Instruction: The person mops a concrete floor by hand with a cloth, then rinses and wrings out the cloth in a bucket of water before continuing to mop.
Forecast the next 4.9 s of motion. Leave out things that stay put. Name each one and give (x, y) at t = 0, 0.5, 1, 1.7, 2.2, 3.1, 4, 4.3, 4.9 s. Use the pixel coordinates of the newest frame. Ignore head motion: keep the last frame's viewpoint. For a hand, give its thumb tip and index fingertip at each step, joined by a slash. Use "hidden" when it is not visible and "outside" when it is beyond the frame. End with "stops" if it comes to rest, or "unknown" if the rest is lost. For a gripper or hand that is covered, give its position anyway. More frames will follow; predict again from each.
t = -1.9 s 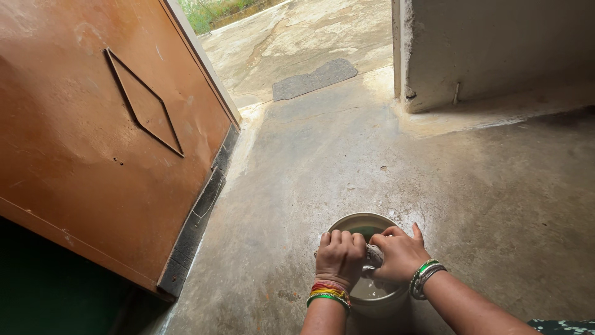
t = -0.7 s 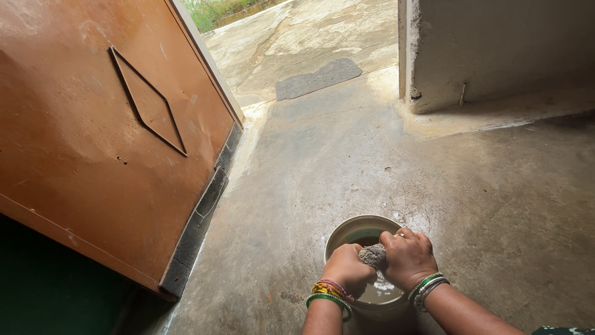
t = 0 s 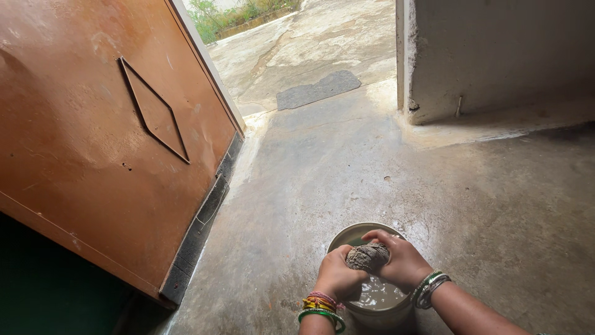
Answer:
grey mop cloth: (366, 257) (340, 251) (323, 275) (363, 269) (356, 253) (362, 256) (354, 288) (351, 281) (348, 243)
left hand: (366, 275)/(361, 255) (367, 253)/(378, 234) (361, 250)/(358, 247) (367, 275)/(359, 271) (365, 272)/(338, 236) (360, 273)/(349, 261) (366, 285)/(363, 288) (346, 237)/(362, 252) (315, 239)/(372, 229)
right hand: (367, 268)/(365, 239) (369, 265)/(366, 257) (371, 253)/(368, 234) (368, 245)/(364, 240) (359, 263)/(353, 236) (367, 260)/(360, 233) (366, 253)/(361, 243) (352, 272)/(346, 230) (366, 259)/(347, 266)

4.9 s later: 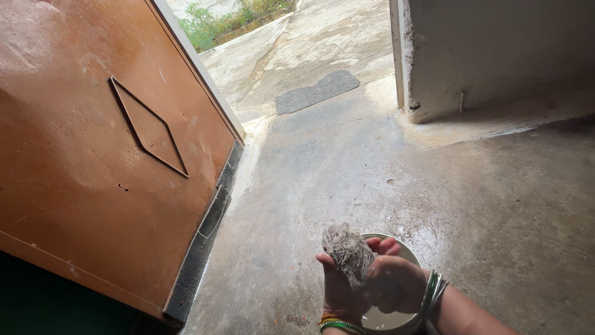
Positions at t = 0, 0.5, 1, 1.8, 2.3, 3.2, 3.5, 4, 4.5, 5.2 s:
grey mop cloth: (351, 256) (349, 217) (352, 222) (362, 238) (371, 217) (304, 270) (248, 295) (246, 301) (345, 210) (427, 224)
white plastic bucket: (381, 287) (381, 287) (381, 287) (381, 287) (369, 278) (292, 299) (238, 328) outside (200, 325) (200, 325)
left hand: (317, 255)/(376, 241) (381, 230)/(369, 229) (377, 236)/(366, 243) (350, 236)/(357, 244) (390, 252)/(387, 252) (334, 310)/(333, 316) (276, 334)/outside outside (300, 235)/(302, 229) (340, 260)/(347, 247)
right hand: (371, 271)/(352, 279) (352, 264)/(361, 257) (369, 259)/(375, 260) (376, 236)/(372, 238) (379, 212)/(379, 218) (312, 261)/(313, 261) (251, 288)/(255, 289) (250, 287)/(253, 295) (360, 174)/(350, 176) (439, 171)/(430, 173)

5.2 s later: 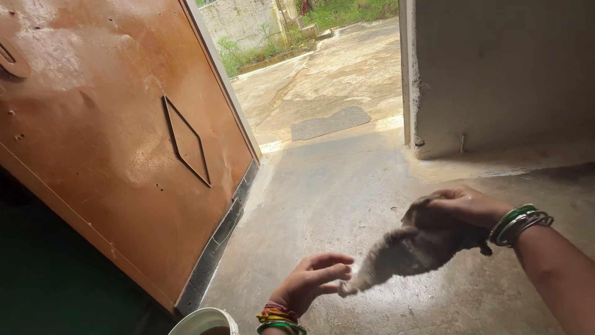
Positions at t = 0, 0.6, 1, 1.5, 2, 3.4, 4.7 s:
grey mop cloth: (418, 247) (444, 284) (407, 298) (382, 285) (402, 300) (451, 298) (433, 290)
left hand: (339, 266)/(346, 258) (387, 273)/(386, 256) (380, 328)/(380, 320) (379, 325)/(352, 286) (395, 328)/(382, 307) outside/(442, 296) outside/(424, 291)
right hand: (430, 200)/(424, 202) (451, 231)/(445, 224) outside/(400, 313) (393, 327)/(382, 276) outside/(412, 303) outside/(462, 287) outside/(432, 294)

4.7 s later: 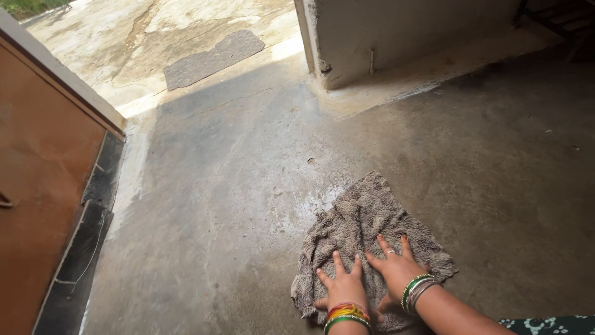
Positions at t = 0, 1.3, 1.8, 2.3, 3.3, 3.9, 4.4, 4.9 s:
grey mop cloth: (367, 249) (312, 287) (317, 296) (286, 230) (326, 258) (306, 229) (328, 272) (312, 244)
left hand: (383, 323)/(358, 252) outside/(307, 286) outside/(298, 286) (302, 267)/(276, 220) (344, 311)/(318, 248) (321, 275)/(300, 223) outside/(328, 276) (325, 296)/(304, 236)
right hand: (385, 315)/(366, 253) outside/(322, 294) outside/(318, 284) (306, 263)/(290, 219) (352, 301)/(329, 250) (326, 265)/(311, 223) outside/(338, 281) (336, 287)/(314, 236)

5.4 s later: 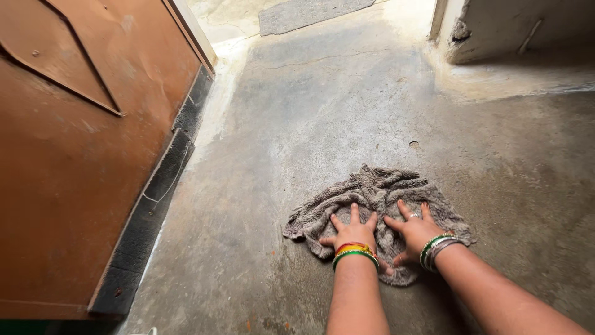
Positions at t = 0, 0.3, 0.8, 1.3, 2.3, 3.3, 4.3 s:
grey mop cloth: (381, 219) (398, 261) (420, 290) (397, 233) outside outside outside
left hand: (389, 277)/(376, 211) outside/(396, 262) outside/(412, 277) (399, 283)/(390, 215) outside outside outside
right hand: (395, 267)/(381, 214) outside/(407, 269) outside/(426, 284) (410, 282)/(397, 220) outside outside outside

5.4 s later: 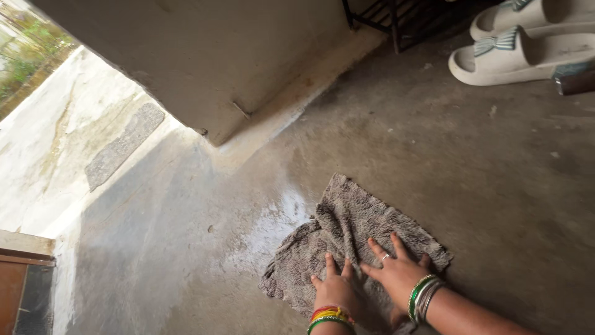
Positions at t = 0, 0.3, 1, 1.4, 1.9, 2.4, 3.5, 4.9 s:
grey mop cloth: (351, 247) (346, 261) (345, 249) (347, 239) (303, 191) (289, 205) (278, 222) (246, 227)
left hand: (354, 296)/(356, 269) (355, 300)/(347, 270) (340, 278)/(328, 243) (334, 260)/(334, 239) (299, 214)/(295, 182) (292, 241)/(285, 206) (276, 252)/(269, 207) (249, 259)/(235, 218)
right hand: (398, 327)/(363, 264) (398, 332)/(355, 273) (366, 309)/(336, 256) (359, 302)/(345, 242) (312, 228)/(301, 187) (309, 251)/(296, 208) (294, 257)/(280, 214) (269, 260)/(249, 221)

